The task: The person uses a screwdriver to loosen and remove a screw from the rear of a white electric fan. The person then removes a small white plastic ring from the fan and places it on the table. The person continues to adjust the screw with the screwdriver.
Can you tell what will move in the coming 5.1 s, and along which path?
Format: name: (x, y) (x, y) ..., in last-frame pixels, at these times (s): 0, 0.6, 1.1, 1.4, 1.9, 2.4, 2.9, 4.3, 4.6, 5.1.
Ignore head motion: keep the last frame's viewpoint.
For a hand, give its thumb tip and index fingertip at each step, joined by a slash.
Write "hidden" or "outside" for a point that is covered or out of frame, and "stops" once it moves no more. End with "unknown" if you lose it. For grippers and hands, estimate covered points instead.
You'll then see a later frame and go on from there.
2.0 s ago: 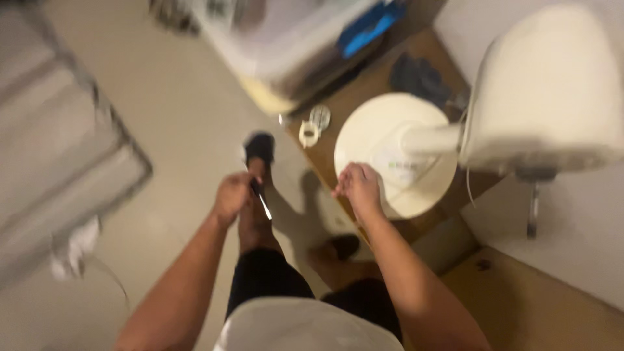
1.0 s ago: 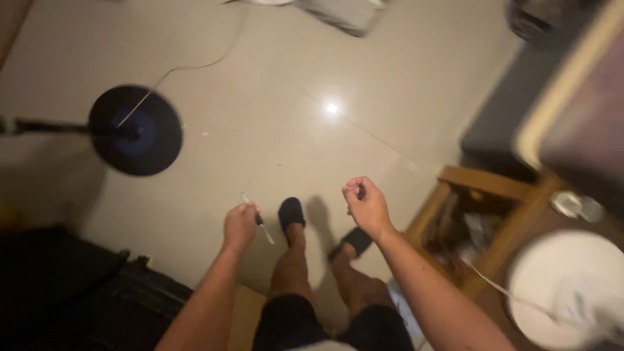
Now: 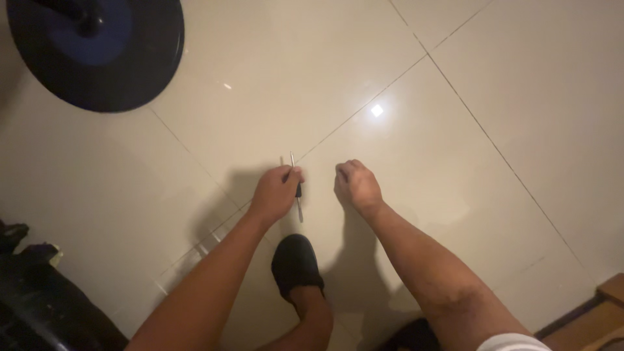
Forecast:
screwdriver with black grip: (297, 188) (407, 211) hidden outside outside outside hidden hidden hidden hidden
left hand: (298, 169)/(300, 183) (420, 177)/(410, 197) unknown
right hand: (341, 173)/(339, 170) (475, 197)/(470, 198) outside unknown

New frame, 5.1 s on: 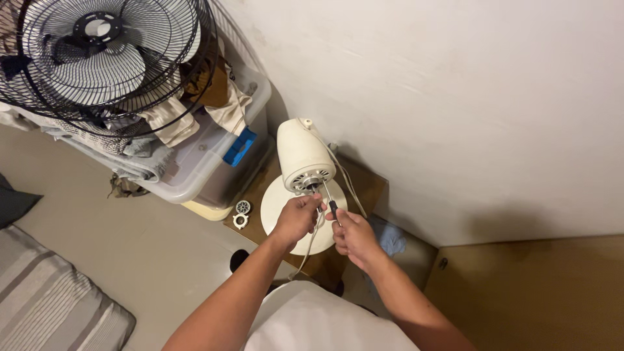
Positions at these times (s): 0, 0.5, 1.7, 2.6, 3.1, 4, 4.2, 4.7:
left hand: (319, 195)/(323, 211) (321, 196)/(325, 214) (327, 205)/(330, 211) (331, 198)/(335, 205) (333, 197)/(330, 210) (332, 199)/(329, 211) (329, 199)/(329, 208) (333, 199)/(326, 215)
right hand: (340, 211)/(329, 219) (340, 208)/(331, 217) (334, 206)/(335, 210) (329, 209)/(337, 206) (336, 210)/(329, 221) stops

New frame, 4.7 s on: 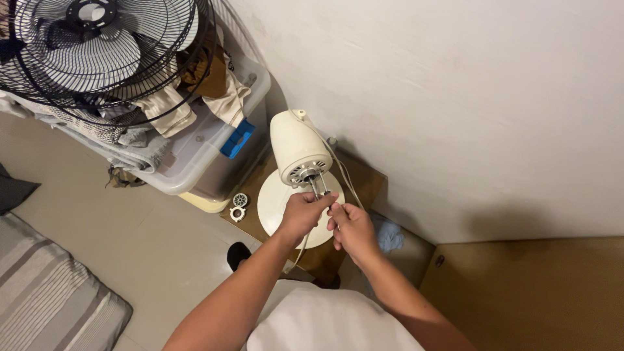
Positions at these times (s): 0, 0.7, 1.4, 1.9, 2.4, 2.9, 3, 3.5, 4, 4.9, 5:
right hand: (335, 205)/(328, 217) (331, 211)/(328, 218) (336, 222)/(329, 230) (343, 223)/(337, 234) (340, 224)/(337, 235) (342, 221)/(335, 236) (343, 222)/(338, 236) (340, 223)/(337, 235) (332, 223)/(331, 236) (339, 219)/(334, 233) (336, 220)/(333, 234)

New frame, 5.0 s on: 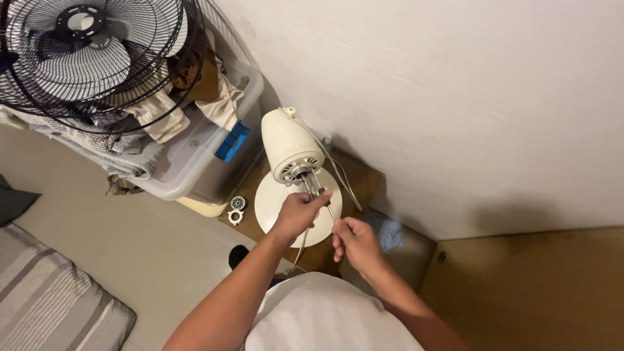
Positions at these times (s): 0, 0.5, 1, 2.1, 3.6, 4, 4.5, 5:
left hand: (328, 194)/(317, 214) (323, 192)/(328, 207) (325, 193)/(326, 210) (326, 197)/(324, 214) (330, 196)/(323, 211) (328, 196)/(318, 212) (324, 195)/(321, 211) (324, 196)/(329, 208)

